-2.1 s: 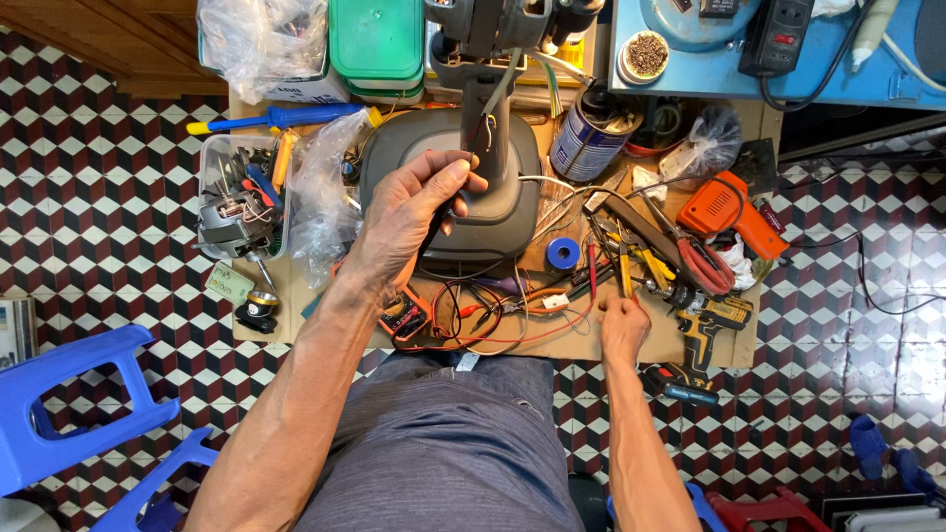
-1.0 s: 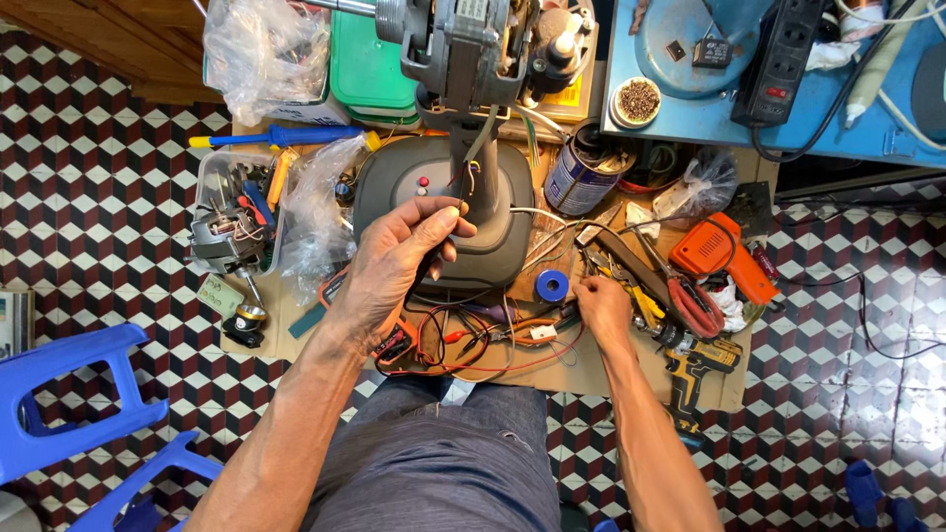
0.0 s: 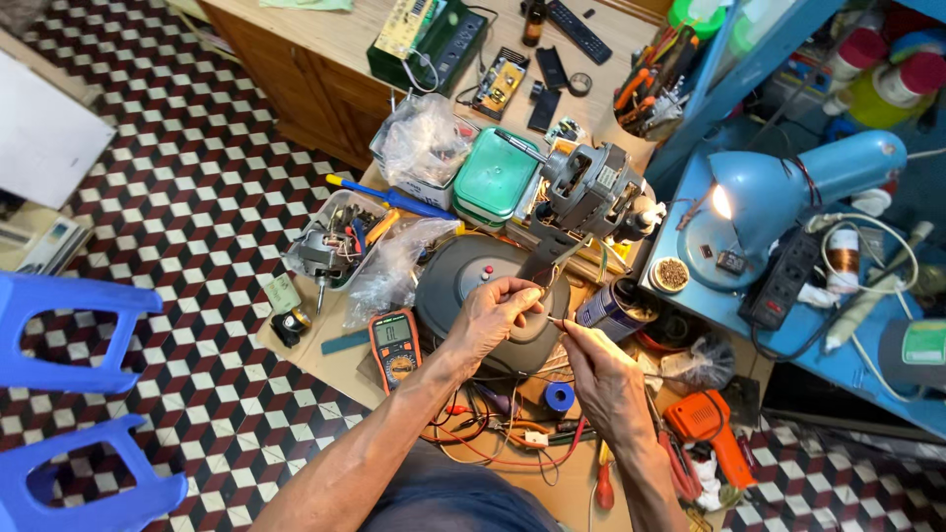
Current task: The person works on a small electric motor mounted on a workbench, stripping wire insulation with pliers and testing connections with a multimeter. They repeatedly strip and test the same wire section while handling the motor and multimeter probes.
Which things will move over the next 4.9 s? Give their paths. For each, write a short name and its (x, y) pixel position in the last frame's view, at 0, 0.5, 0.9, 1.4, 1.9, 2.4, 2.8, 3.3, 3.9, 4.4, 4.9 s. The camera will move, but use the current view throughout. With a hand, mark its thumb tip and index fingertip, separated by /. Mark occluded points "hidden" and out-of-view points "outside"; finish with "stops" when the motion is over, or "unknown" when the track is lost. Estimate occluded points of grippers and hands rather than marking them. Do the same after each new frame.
thin black wire: (532, 309) (545, 311) (545, 304) (548, 299) (555, 287) (567, 295) (561, 299) (557, 302) (560, 307) (542, 281) (540, 284)
left hand: (535, 290)/(540, 293) (536, 298)/(536, 293) (534, 295)/(533, 288) (534, 281)/(529, 286) (528, 272)/(529, 286) (530, 281)/(526, 299) (529, 284)/(522, 298) (526, 281)/(518, 294) (526, 280)/(522, 297) (522, 281)/(526, 286) (521, 285)/(529, 285)
right hand: (569, 341)/(566, 319) (567, 330)/(570, 321) (565, 324)/(570, 312) (571, 318)/(569, 303) (585, 317)/(598, 295) (630, 305)/(612, 291) (645, 297)/(634, 292) (624, 310)/(621, 306) (624, 314)/(622, 313) (563, 289)/(556, 287) (558, 291)/(553, 290)

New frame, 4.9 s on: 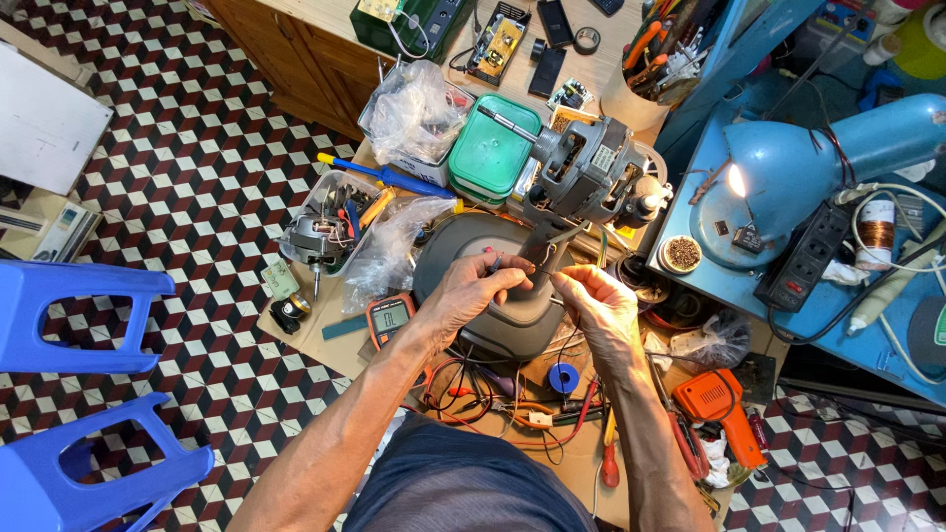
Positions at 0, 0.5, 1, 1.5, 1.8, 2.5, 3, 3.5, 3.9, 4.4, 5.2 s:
left hand: (521, 274)/(530, 273) (525, 264)/(526, 276) (528, 266)/(526, 274) (525, 267)/(527, 277) (518, 286)/(511, 264) (530, 264)/(522, 257) (522, 289)/(520, 256) (520, 282)/(521, 267) (516, 265)/(515, 284) (523, 283)/(527, 262) (522, 279)/(518, 252)
right hand: (561, 279)/(555, 276) (558, 277)/(555, 275) (544, 265)/(539, 266) stops

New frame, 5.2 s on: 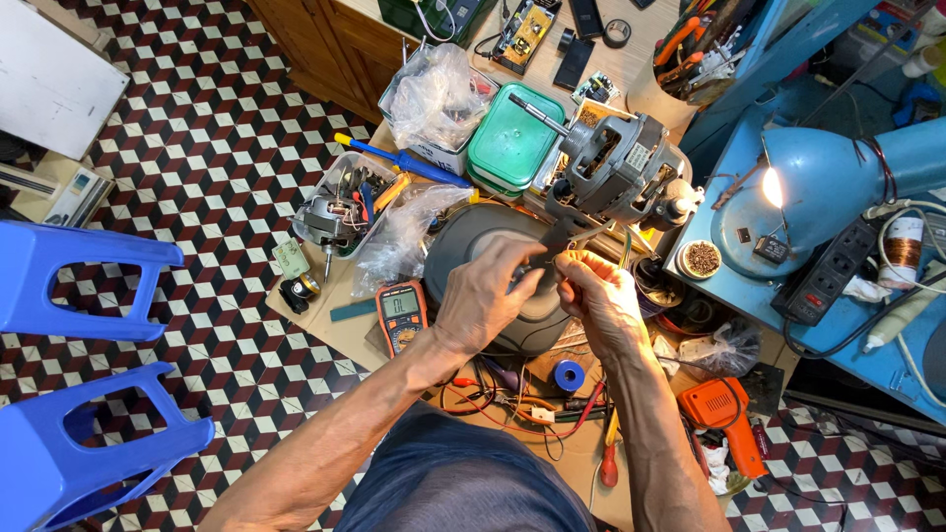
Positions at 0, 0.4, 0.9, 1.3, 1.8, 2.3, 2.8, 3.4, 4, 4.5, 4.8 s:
thin black wire: (548, 265) (553, 262) (547, 258) (541, 286) hidden hidden hidden hidden hidden hidden hidden
gray motor cable with colored leads: (585, 235) (586, 234) (582, 231) (586, 233) (586, 233) (592, 228) (600, 231) (606, 248) (611, 269) (600, 273) (601, 272)
left hand: (540, 275)/(537, 247) (541, 280)/(545, 260) (531, 257)/(532, 261) (487, 301)/(502, 310) (521, 321)/(509, 308) (595, 255)/(578, 238) (590, 246)/(586, 241) (594, 274)/(596, 261) (605, 277)/(621, 265) (596, 289)/(607, 269) (587, 284)/(599, 269)
right hand: (564, 260)/(560, 268) (563, 259)/(562, 272) (577, 262)/(561, 255) (594, 347)/(583, 333) (546, 406)/(541, 413) (561, 409)/(574, 387) (628, 331)/(617, 319) (618, 284)/(613, 279) (616, 290)/(624, 278) stops

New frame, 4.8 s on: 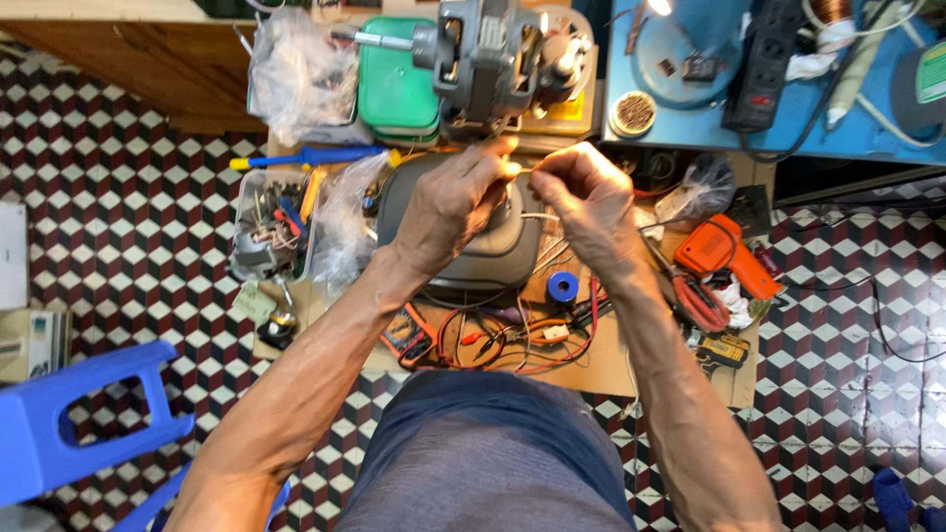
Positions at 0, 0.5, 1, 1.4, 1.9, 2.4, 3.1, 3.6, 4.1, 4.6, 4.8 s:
yellow-handled wire strippers: (620, 303) (620, 303) (619, 291) (627, 304) (585, 230) (558, 207) stops
left hand: (502, 189)/(502, 168) (514, 174)/(518, 153) (506, 173)/(506, 149) (507, 174)/(510, 145) (509, 174)/(504, 148) (522, 179)/(516, 153) stops
right hand: (536, 178)/(539, 172) (528, 291)/(527, 275) (611, 308)/(642, 293) (630, 298)/(610, 310) (566, 246)/(560, 235) (553, 236)/(569, 197) (553, 237)/(571, 186) (553, 236)/(569, 187) (549, 232)/(567, 190) (542, 227)/(565, 196) (544, 221)/(558, 200)

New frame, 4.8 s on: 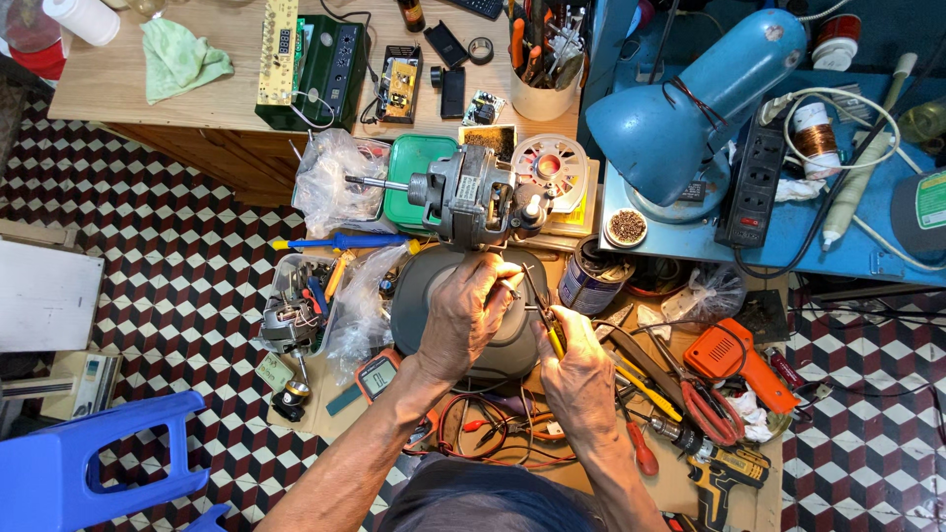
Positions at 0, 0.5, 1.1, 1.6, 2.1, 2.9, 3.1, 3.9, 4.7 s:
yellow-handled wire strippers: (544, 313) (544, 303) (553, 307) (549, 310) (552, 307) (597, 281) (574, 276) (603, 249) (553, 307)
left hand: (512, 286)/(511, 268) (497, 270)/(506, 252) (517, 280)/(518, 261) (519, 277)/(517, 264) (520, 277)/(517, 267) (510, 268)/(509, 253) (513, 268)/(511, 250) (515, 284)/(514, 260) (515, 272)/(513, 259)
right hand: (537, 327)/(552, 307) (530, 322)/(527, 327) (539, 320)/(552, 310) (539, 325)/(568, 302) (557, 328)/(563, 312) (550, 307)/(550, 295) (524, 301)/(531, 289) (542, 270)/(553, 260) (540, 325)/(558, 306)

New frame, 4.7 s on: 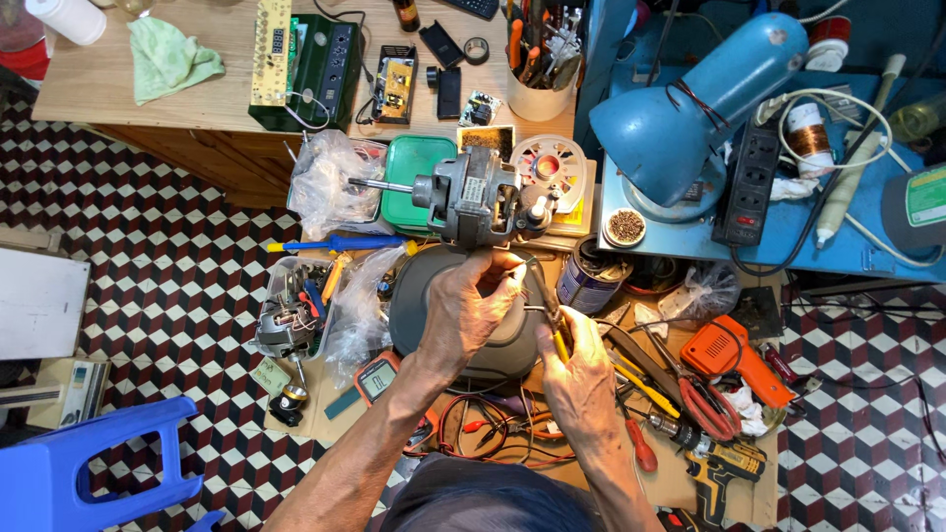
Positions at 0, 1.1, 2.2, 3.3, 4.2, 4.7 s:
yellow-handled wire strippers: (553, 309) (548, 312) (545, 306) (548, 310) (651, 297) (584, 274)
right hand: (541, 327)/(558, 308) (532, 323)/(537, 320) (528, 321)/(564, 299) (533, 318)/(554, 313) (622, 300)/(612, 309) (538, 296)/(539, 281)

